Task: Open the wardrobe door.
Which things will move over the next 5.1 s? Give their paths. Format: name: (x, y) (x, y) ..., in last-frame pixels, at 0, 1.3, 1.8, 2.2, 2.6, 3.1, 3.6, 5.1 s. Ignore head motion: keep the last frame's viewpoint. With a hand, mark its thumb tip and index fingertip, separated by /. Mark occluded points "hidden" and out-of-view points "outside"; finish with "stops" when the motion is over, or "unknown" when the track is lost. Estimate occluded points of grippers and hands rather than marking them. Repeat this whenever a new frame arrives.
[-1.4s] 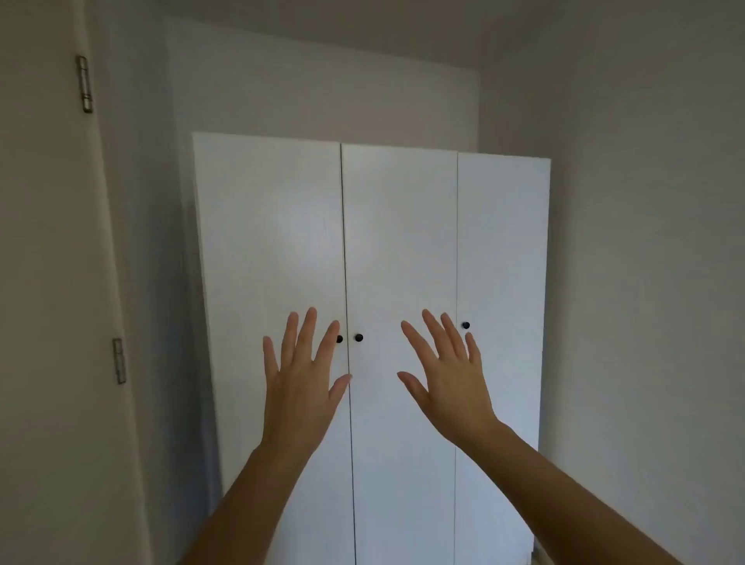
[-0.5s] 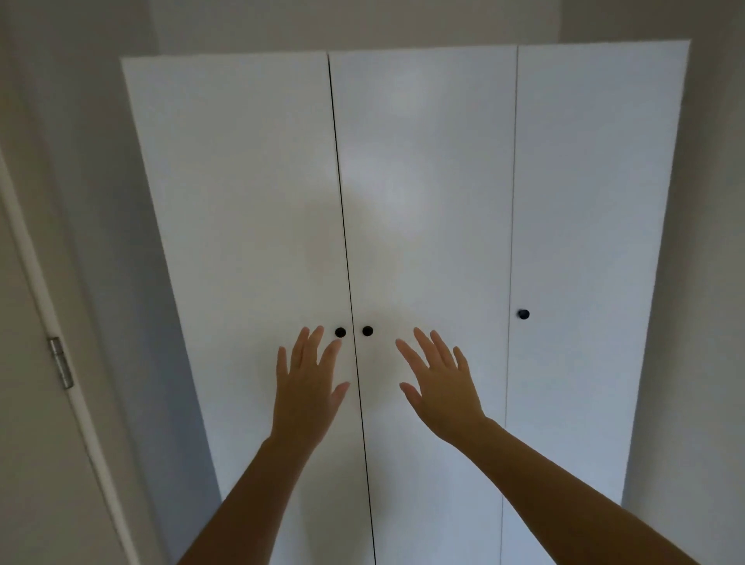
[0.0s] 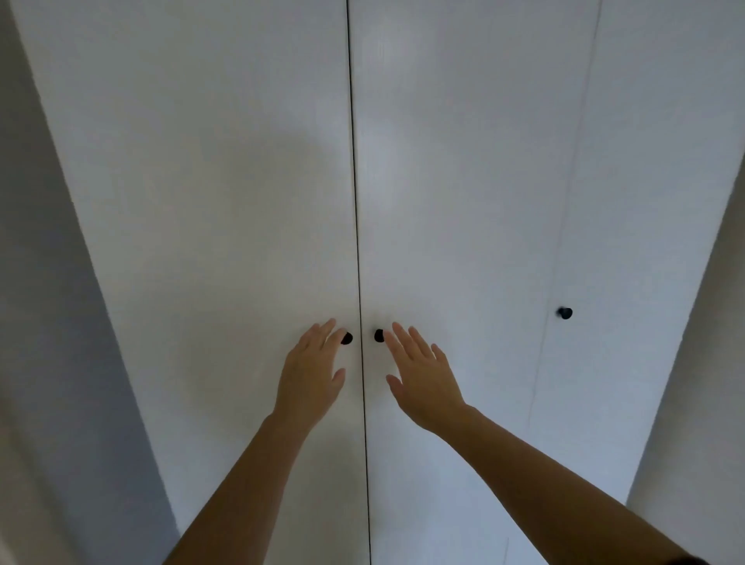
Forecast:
white wardrobe door with black knob: (227, 303) (252, 329) (252, 329) (241, 355) (192, 396) (73, 464) outside outside
left hand: (346, 362)/(343, 319) (366, 283)/(305, 236) (354, 274)/(301, 231) (333, 294)/(273, 241) (261, 356)/(180, 266) (27, 445)/outside outside (291, 443)/(259, 378)
right hand: (387, 370)/(388, 326) (346, 385)/(353, 394) (339, 398)/(343, 400) (314, 447)/(324, 453) (246, 519)/(246, 533) outside outside (357, 422)/(362, 387)

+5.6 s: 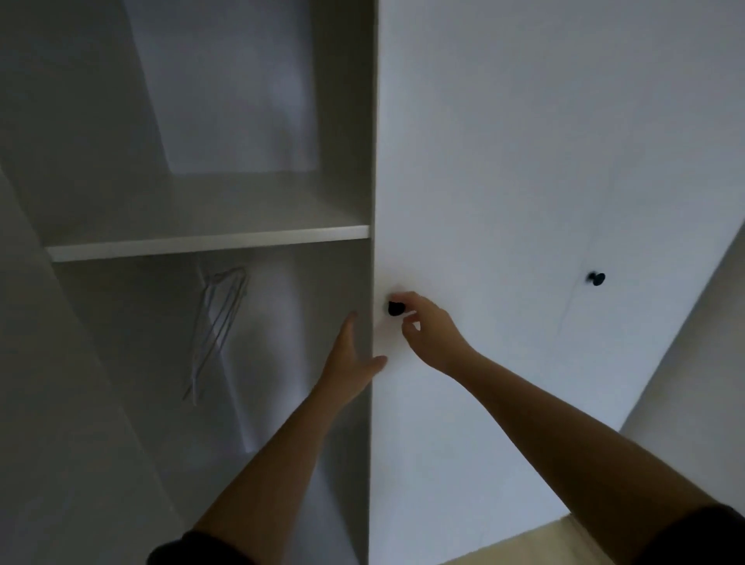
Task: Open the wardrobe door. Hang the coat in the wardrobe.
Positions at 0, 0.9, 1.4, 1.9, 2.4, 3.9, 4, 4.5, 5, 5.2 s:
white wardrobe door with black knob: (477, 280) (499, 282) (524, 305) (614, 348) (672, 340) (684, 361) (684, 361) hidden hidden hidden
left hand: (387, 356)/(353, 311) (421, 388)/(400, 405) (501, 448)/(491, 430) (725, 527)/(668, 439) outside outside outside unknown
right hand: (406, 320)/(391, 298) (390, 262)/(463, 193) (489, 303)/(571, 218) outside outside outside outside unknown

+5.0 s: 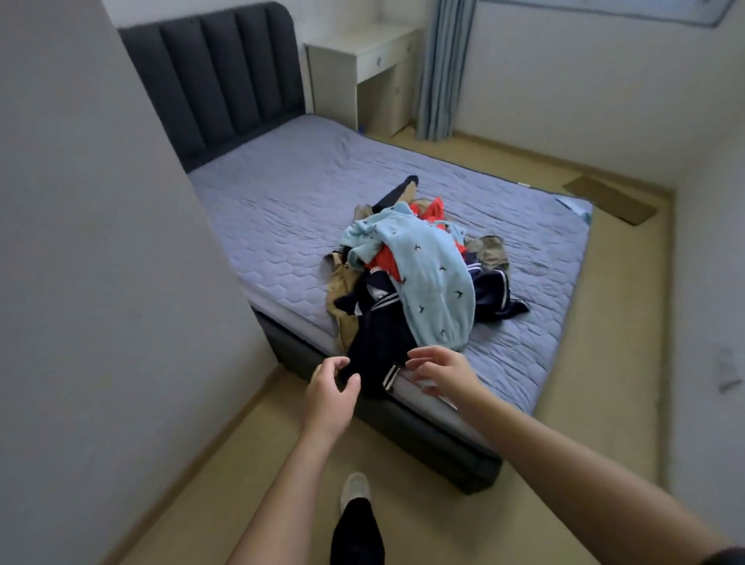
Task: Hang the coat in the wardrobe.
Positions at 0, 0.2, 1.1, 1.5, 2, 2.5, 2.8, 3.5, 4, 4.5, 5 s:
light blue fleece pajama pants: (425, 270) (425, 270) (425, 270) (417, 259) (426, 242) (309, 111) (261, 156) (263, 246) (263, 246) (267, 247) (265, 240)
left hand: (354, 374)/(349, 361) (366, 314)/(365, 307) (409, 283)/(422, 281) (429, 246)/(430, 246) (394, 162)/(398, 161) outside (233, 48)/(230, 42) (314, 223)/(317, 225) (325, 268)/(335, 264) (310, 266)/(311, 269) (308, 261)/(307, 264)
right hand: (421, 372)/(408, 358) (432, 322)/(420, 312) (446, 312)/(447, 306) (426, 303)/(451, 297) (474, 210)/(474, 204) (348, 85)/(345, 80) (310, 113)/(304, 104) (389, 252)/(385, 250) (376, 277)/(373, 273) (373, 289)/(375, 282) (383, 278)/(383, 271)

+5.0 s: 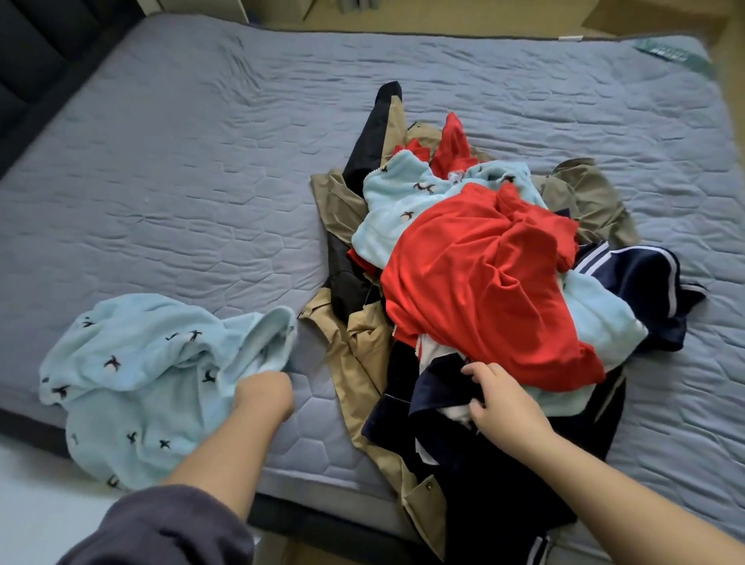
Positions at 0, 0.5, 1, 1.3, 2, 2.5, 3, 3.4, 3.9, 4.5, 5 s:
light blue fleece pajama pants: (157, 379) (186, 368) stops
red shirt: (489, 280) (489, 280) (489, 280) (485, 272) (366, 282) (229, 213) (186, 238) stops
light blue fleece pajama top: (425, 198) (425, 198) (425, 198) (425, 198) (425, 198) (425, 198) (425, 198) (425, 198) (473, 276) (471, 278) (360, 272)
left hand: (280, 397)/(278, 390) (485, 296)/(466, 256) (508, 281)/(497, 271) (508, 291)/(510, 278) (307, 254)/(290, 211) outside/(38, 65) (230, 212)/(229, 195) (373, 282)/(383, 284) (460, 321)/(463, 321) (512, 216)/(499, 208) unknown
right hand: (474, 399)/(461, 369) (536, 347)/(532, 317) (544, 344)/(538, 305) (547, 355)/(537, 312) (467, 239)/(471, 230) (226, 77)/(217, 69) (325, 249)/(326, 213) (477, 321)/(471, 292) (543, 343)/(541, 349) (625, 360)/(602, 357) (643, 116)/(609, 81)

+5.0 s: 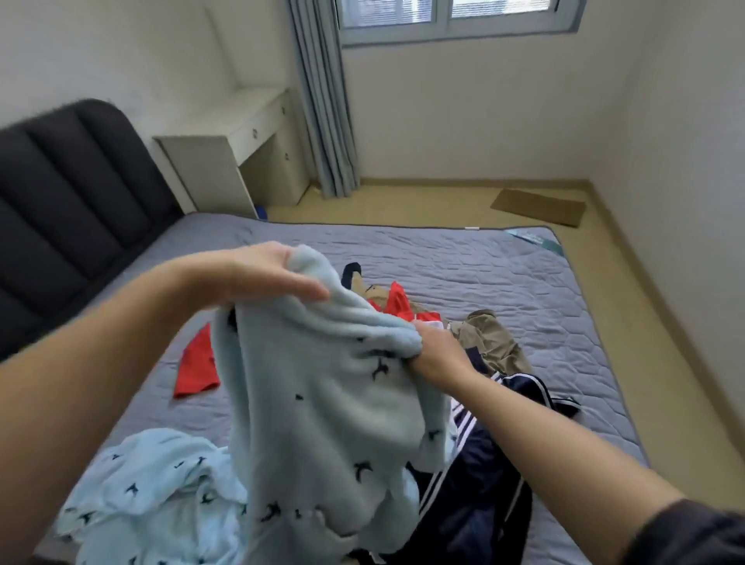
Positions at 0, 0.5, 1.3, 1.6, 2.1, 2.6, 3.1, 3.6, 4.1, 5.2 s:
light blue fleece pajama top: (326, 402) (228, 280) (248, 335) stops
navy track jacket with white stripes and lining: (477, 478) (477, 478) (477, 478) (477, 478) (477, 478) (444, 412) (425, 399) (445, 416) (498, 302) (391, 181)
left hand: (325, 301)/(323, 295) outside/(30, 103) (310, 399)/(313, 388) (379, 470)/(379, 462) (394, 492)/(389, 454) (429, 487)/(428, 487) (400, 450)/(409, 447) (372, 407)/(374, 410) (279, 72)/(273, 100) outside
right hand: (404, 349)/(399, 332) (192, 161)/(205, 143) (387, 424)/(397, 400) (430, 490)/(438, 470) (440, 504)/(440, 484) (441, 494)/(439, 478) (449, 460)/(460, 465) (495, 386)/(506, 396) outside outside

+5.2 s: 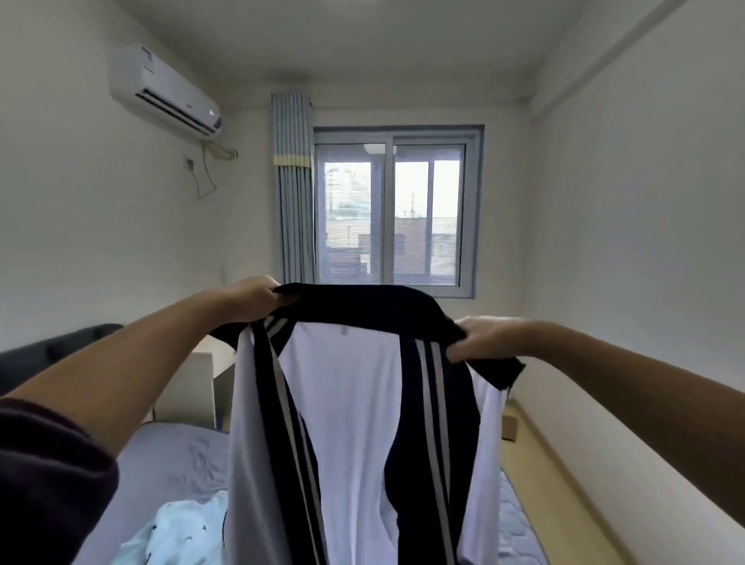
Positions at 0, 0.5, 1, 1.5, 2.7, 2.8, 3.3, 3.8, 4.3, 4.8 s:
navy track jacket with white stripes and lining: (361, 425) (372, 458) (400, 546) (393, 521) (396, 548) (401, 540) (401, 515) (390, 489) (392, 507) (410, 500)
left hand: (299, 294)/(273, 313) (298, 336)/(286, 353) (310, 428)/(317, 441) (320, 383)/(325, 384) (367, 430)/(371, 440) (372, 427)/(361, 434) (349, 386)/(352, 394) (301, 357)/(297, 366) (309, 332)/(309, 350) (364, 332)/(358, 340)
right hand: (448, 360)/(452, 361) (491, 340)/(486, 352) (494, 436)/(498, 446) (489, 412)/(481, 420) (407, 451)/(401, 455) (406, 433)/(411, 445) (395, 401)/(423, 404) (502, 378)/(504, 388) (507, 367)/(489, 354) (488, 349)/(474, 354)

